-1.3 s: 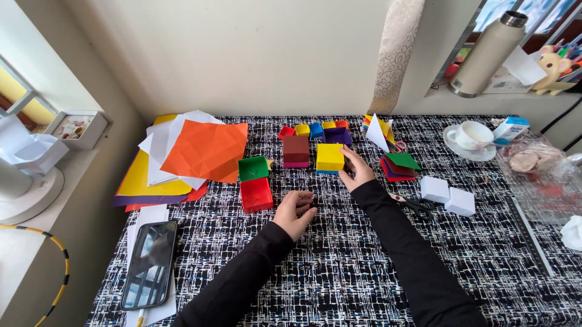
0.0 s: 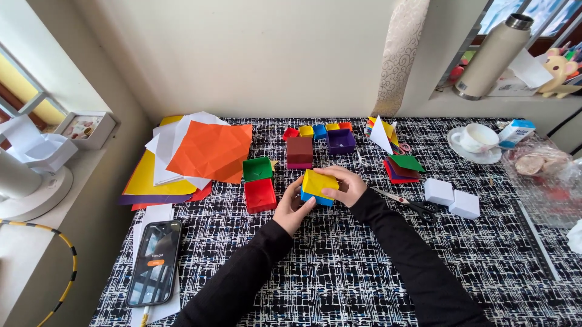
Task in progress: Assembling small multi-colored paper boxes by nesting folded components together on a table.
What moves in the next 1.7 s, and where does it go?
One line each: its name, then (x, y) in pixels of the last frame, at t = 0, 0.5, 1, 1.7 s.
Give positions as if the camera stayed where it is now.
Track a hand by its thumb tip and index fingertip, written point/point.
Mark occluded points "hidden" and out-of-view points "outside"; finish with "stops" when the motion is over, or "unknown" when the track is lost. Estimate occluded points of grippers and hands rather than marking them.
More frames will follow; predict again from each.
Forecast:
yellow and blue paper box: (319, 187) (319, 188) (319, 189) (329, 172)
right hand: (321, 190)/(318, 170) (321, 191)/(318, 171) (321, 192)/(317, 171) (332, 184)/(339, 150)

